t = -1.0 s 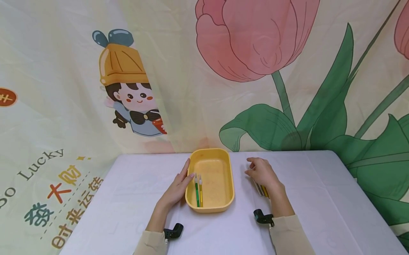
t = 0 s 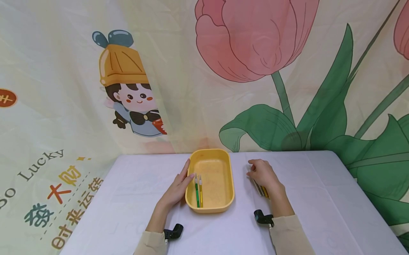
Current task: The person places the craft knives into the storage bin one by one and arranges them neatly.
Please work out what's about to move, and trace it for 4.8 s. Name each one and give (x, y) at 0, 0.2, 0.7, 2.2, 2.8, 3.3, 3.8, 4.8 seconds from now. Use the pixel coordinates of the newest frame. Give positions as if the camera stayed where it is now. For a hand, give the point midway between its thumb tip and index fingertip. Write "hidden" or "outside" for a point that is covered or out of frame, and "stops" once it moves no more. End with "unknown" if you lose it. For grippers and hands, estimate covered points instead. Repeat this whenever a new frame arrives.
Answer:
silver craft knife with clear cap: (255, 182) (254, 181) (253, 181) (246, 183) (247, 183) (247, 183) (244, 177) (240, 166)
right hand: (236, 167) (236, 167) (236, 168) (229, 179) (230, 177) (230, 177) (228, 169) (224, 160)

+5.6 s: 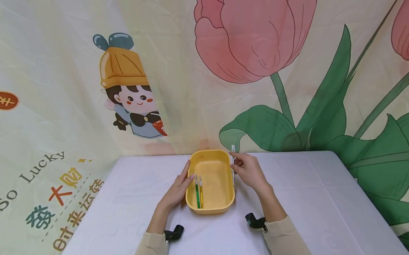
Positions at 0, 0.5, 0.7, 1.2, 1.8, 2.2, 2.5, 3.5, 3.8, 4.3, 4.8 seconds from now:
silver craft knife with clear cap: (233, 166) (228, 166) (227, 166) (220, 169) (215, 173) (213, 174) (212, 175) (208, 179) (207, 180) (206, 185) (206, 187)
right hand: (219, 159) (214, 160) (213, 160) (206, 162) (201, 167) (198, 168) (197, 169) (193, 172) (193, 174) (191, 177) (191, 179)

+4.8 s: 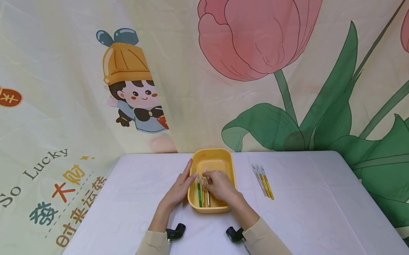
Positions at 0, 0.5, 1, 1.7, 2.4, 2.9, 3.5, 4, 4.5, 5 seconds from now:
right hand: (193, 179) (192, 183) (192, 186) (192, 186) (192, 185) (195, 180) (197, 176) (204, 169) (211, 164) (219, 160)

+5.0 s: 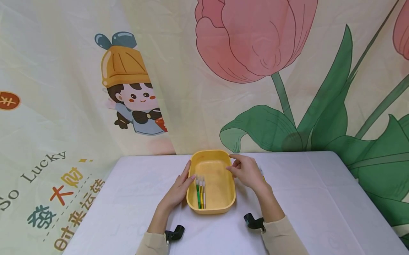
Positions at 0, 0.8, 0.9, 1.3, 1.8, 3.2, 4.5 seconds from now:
right hand: (217, 162) (227, 160) (228, 160) (231, 161) (234, 163) (240, 167) (236, 174)

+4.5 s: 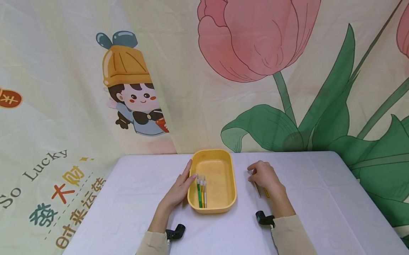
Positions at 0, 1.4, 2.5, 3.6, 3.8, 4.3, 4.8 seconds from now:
silver craft knife with clear cap: (255, 181) (252, 182) (248, 178) (242, 169) (240, 168) (236, 167) (233, 167)
right hand: (237, 173) (235, 176) (233, 169) (226, 162) (225, 162) (222, 161) (218, 161)

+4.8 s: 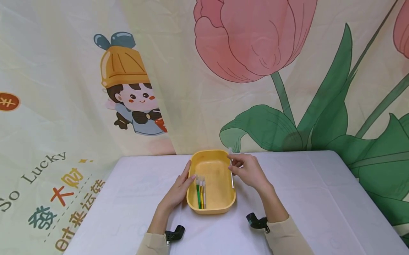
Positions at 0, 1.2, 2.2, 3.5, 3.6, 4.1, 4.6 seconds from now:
silver craft knife with clear cap: (231, 168) (219, 172) (213, 175) (208, 181) (208, 182) (207, 183) (207, 185)
right hand: (217, 162) (204, 166) (199, 169) (193, 175) stops

